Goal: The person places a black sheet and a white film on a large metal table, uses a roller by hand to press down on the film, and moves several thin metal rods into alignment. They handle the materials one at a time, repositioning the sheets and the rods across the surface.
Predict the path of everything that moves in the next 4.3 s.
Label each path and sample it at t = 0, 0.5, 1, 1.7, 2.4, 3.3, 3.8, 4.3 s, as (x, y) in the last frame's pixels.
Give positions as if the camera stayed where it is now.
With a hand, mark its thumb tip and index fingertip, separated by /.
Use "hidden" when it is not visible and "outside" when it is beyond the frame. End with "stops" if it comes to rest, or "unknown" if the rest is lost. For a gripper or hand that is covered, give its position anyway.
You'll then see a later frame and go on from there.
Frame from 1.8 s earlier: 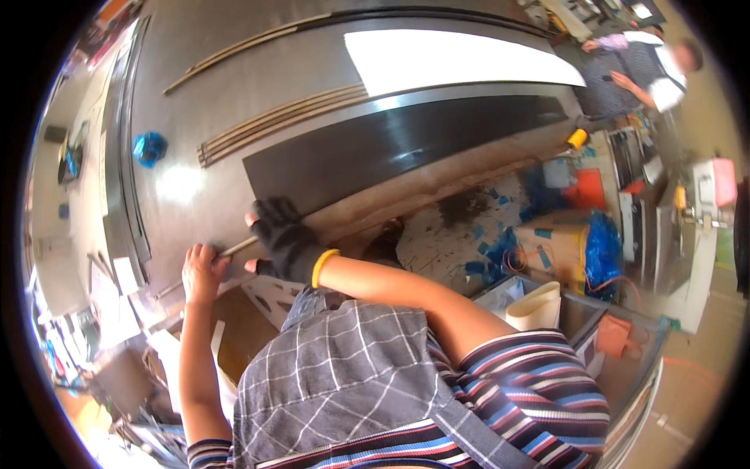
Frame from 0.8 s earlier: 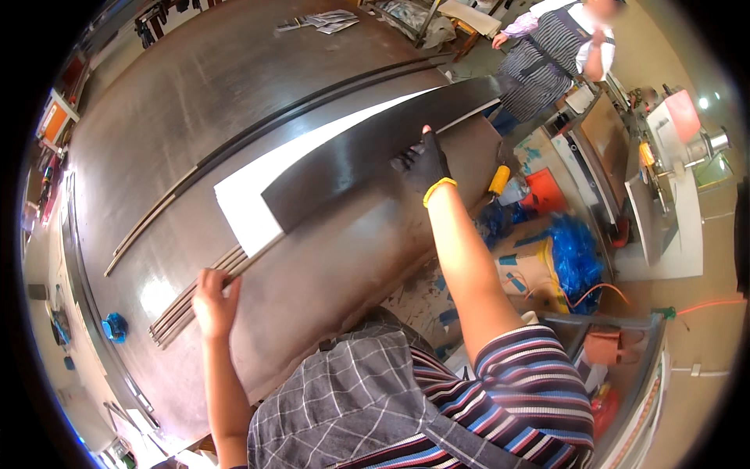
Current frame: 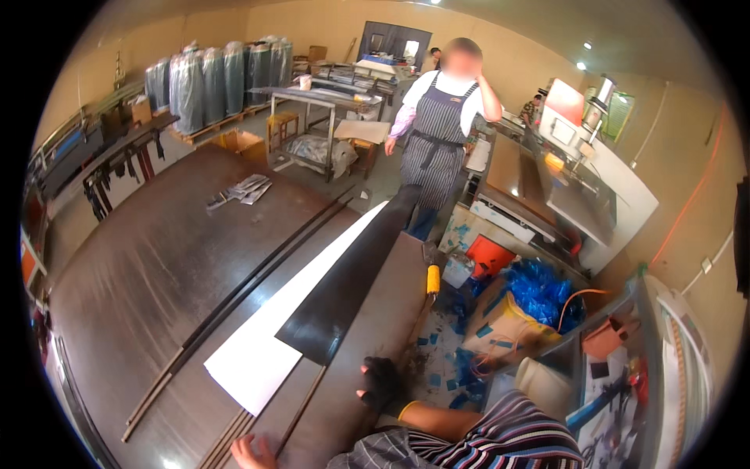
left hand: (263, 440)/(248, 434) outside outside unknown
right hand: (361, 385)/(366, 363) (373, 359)/(400, 352) (373, 356)/(402, 352) (370, 353)/(399, 346) (379, 356)/(409, 349) unknown

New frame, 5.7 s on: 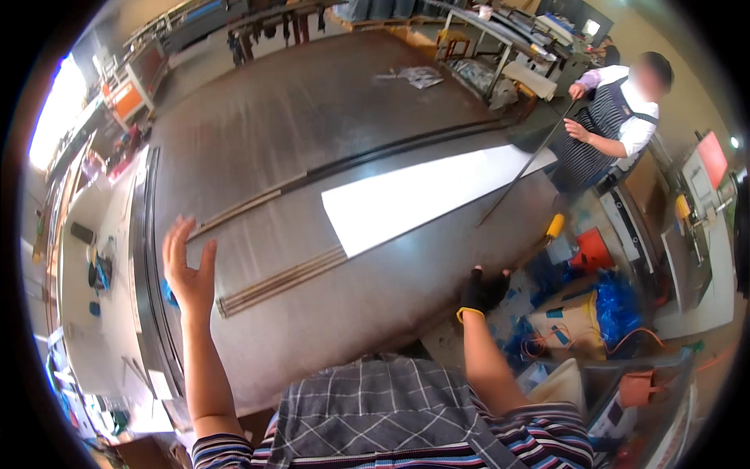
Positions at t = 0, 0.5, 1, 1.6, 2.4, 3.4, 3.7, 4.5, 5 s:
black sheet attached to a metal rod: hidden (427, 214) (431, 212) (434, 233) (429, 275) (362, 315) (330, 337) (324, 326) (406, 296)
white backing film: (428, 193) (435, 195) (427, 197) (433, 220) (407, 274) (394, 270) (390, 266) (486, 233) (406, 270)
left hand: (207, 241)/(192, 220) (219, 318)/(216, 318) (220, 318)/(220, 318) (199, 342)/(197, 342) (240, 375)/(233, 370) (272, 363)/(262, 362) (277, 361)/(265, 360) (257, 378)/(247, 379) (341, 329)/(341, 319)
right hand: (478, 268)/(506, 269) (382, 243)/(394, 211) (388, 249)/(386, 253) (417, 243)/(405, 264) (438, 271)/(456, 246) (335, 350)/(331, 312) (292, 373)/(282, 350) (550, 251)/(553, 251) (336, 345)/(353, 323)

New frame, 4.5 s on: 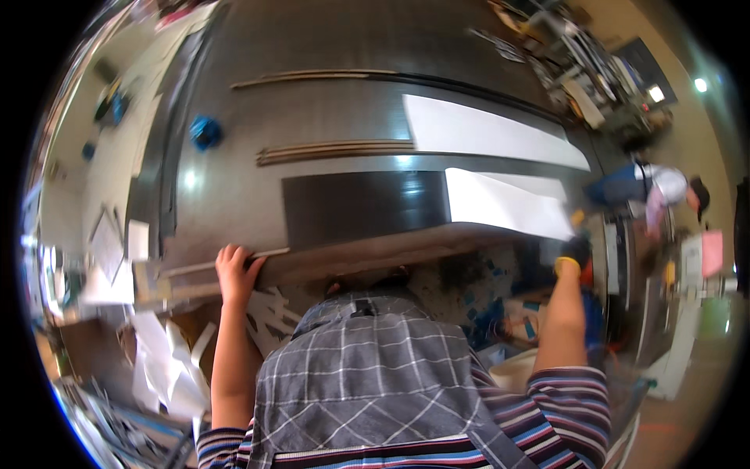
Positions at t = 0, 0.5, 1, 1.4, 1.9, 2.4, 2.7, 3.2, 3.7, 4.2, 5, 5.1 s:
black sheet attached to a metal rod: (404, 205) (496, 204) (496, 204) (496, 204) (496, 204) (496, 204) (524, 180) (539, 168) (532, 162) (556, 158) stops
white backing film: (510, 205) (464, 202) (545, 192) (604, 150) (167, 144) hidden hidden hidden hidden hidden hidden hidden
yellow-handled pressing tool: (578, 217) (578, 217) (578, 217) (578, 217) (578, 217) (564, 237) (550, 213) (551, 209) (593, 179) (488, 220) (583, 180) (568, 189)
left hand: (258, 260)/(247, 258) (391, 225)/(390, 216) (440, 239)/(430, 230) (503, 196)/(498, 184) (163, 281)/(160, 278) (228, 319)/(200, 292) (279, 276)/(269, 271) (276, 274)/(267, 270) (241, 309)/(232, 302) (271, 286)/(259, 280) (278, 295)/(262, 287) (279, 296)/(263, 287)
right hand: (571, 239)/(572, 240) (379, 240)/(406, 222) (577, 203)/(570, 198) (569, 208)/(560, 187) (556, 233)/(557, 242) (537, 248)/(544, 250) (506, 240)/(507, 233) (493, 238)/(494, 223) (577, 182)/(572, 190) (451, 255)/(443, 237) (569, 193)/(562, 195) (559, 200)/(553, 199)

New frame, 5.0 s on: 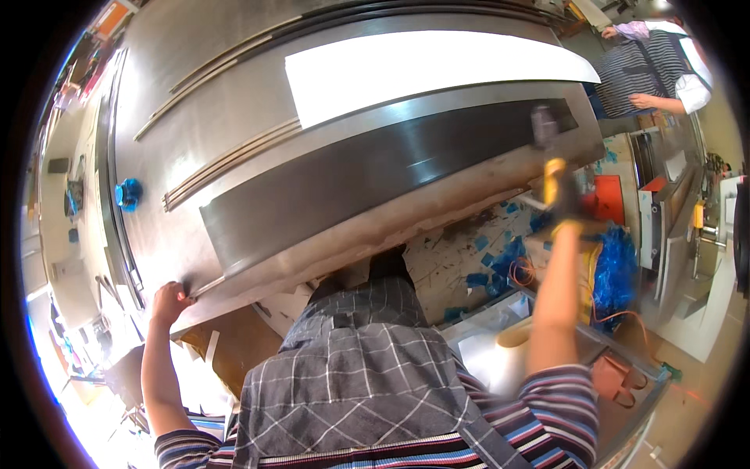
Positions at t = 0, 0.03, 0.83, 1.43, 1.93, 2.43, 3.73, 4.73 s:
black sheet attached to a metal rod: (393, 162) (380, 168) (432, 155) (350, 198) (435, 152) (489, 110) (426, 169) (662, 29)
yellow-handled pressing tool: (553, 164) (509, 184) (558, 160) (264, 281) (536, 156) (596, 164) stops
left hand: (194, 304)/(182, 301) (195, 304)/(183, 301) (194, 304)/(182, 298) (200, 293)/(185, 288) (194, 298)/(181, 294) (182, 301)/(174, 299) (279, 245)/(265, 247) (186, 204)/(180, 206)
right hand: (545, 171)/(538, 171) (519, 185)/(517, 179) (546, 163)/(553, 170) (282, 289)/(283, 261) (525, 162)/(527, 162) (562, 115)/(579, 113) (359, 268)/(390, 233) (332, 140)/(348, 91)

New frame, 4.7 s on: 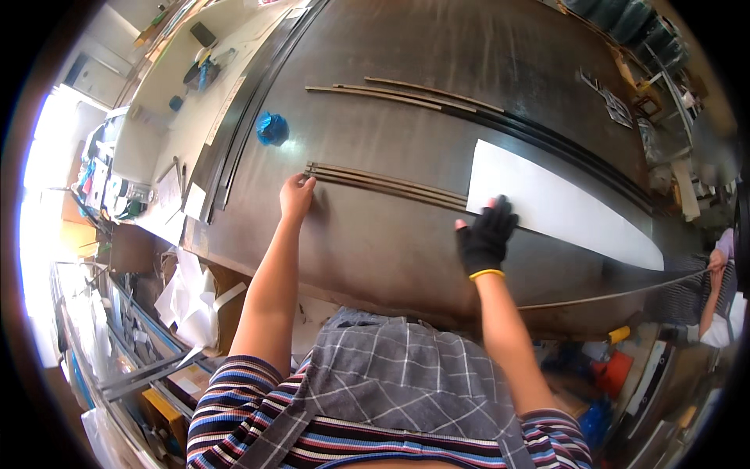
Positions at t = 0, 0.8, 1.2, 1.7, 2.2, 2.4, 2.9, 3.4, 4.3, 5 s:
black sheet attached to a metal rod: (551, 232) (547, 237) (490, 267) (501, 272) (493, 277) (454, 268) (419, 269) (330, 241) (556, 313) (556, 313)
white backing film: (557, 205) (559, 225) (499, 253) (483, 249) (485, 252) (468, 241) (477, 237) (490, 236) (534, 271) (406, 182)
left hand: (314, 180)/(303, 175) (283, 169)/(279, 170) (236, 218)/(233, 212) (265, 232)/(260, 226) (279, 233)/(272, 228) (296, 234)/(290, 229) (308, 234)/(299, 227) (307, 238)/(297, 231) (504, 300)/(502, 292) (385, 217)/(383, 211)
right hand: (464, 222)/(497, 199) (562, 246)/(544, 225) (483, 272)/(484, 274) (542, 280)/(571, 274) (563, 285)/(584, 276) (453, 275)/(485, 251) (339, 246)/(349, 235) (388, 228)/(396, 227) (558, 304)/(558, 301) (574, 312)/(575, 313)

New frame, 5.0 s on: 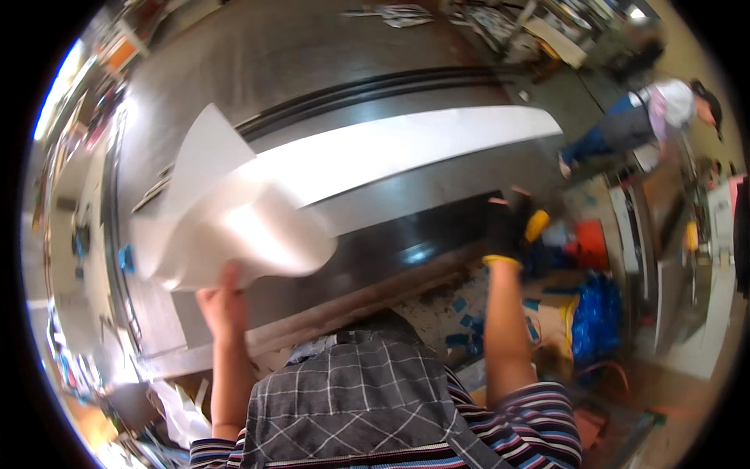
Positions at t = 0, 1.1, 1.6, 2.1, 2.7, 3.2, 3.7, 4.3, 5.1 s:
black sheet attached to a metal rod: (375, 256) (352, 216) (414, 182) (410, 189) (403, 194) (408, 182) (400, 186) (403, 186) (418, 185)
yellow-handled pressing tool: (537, 224) (314, 300) (493, 214) (525, 196) (388, 257) (546, 179) (307, 286) (519, 195) (545, 175)
left hand: (224, 262)/(229, 255) (224, 297)/(217, 296) (217, 310)/(211, 311) (215, 317)/(209, 317) (224, 311)/(214, 309) (219, 316)/(210, 314) (223, 309)/(212, 307) (223, 317)/(211, 313) (214, 314)/(204, 310)
right hand: (496, 213)/(500, 212) (324, 309)/(328, 289) (483, 224)/(491, 214) (517, 204)/(522, 197) (388, 268)/(398, 249) (539, 181)/(536, 183) (318, 297)/(319, 275) (515, 203)/(517, 200) (535, 178)/(539, 179)

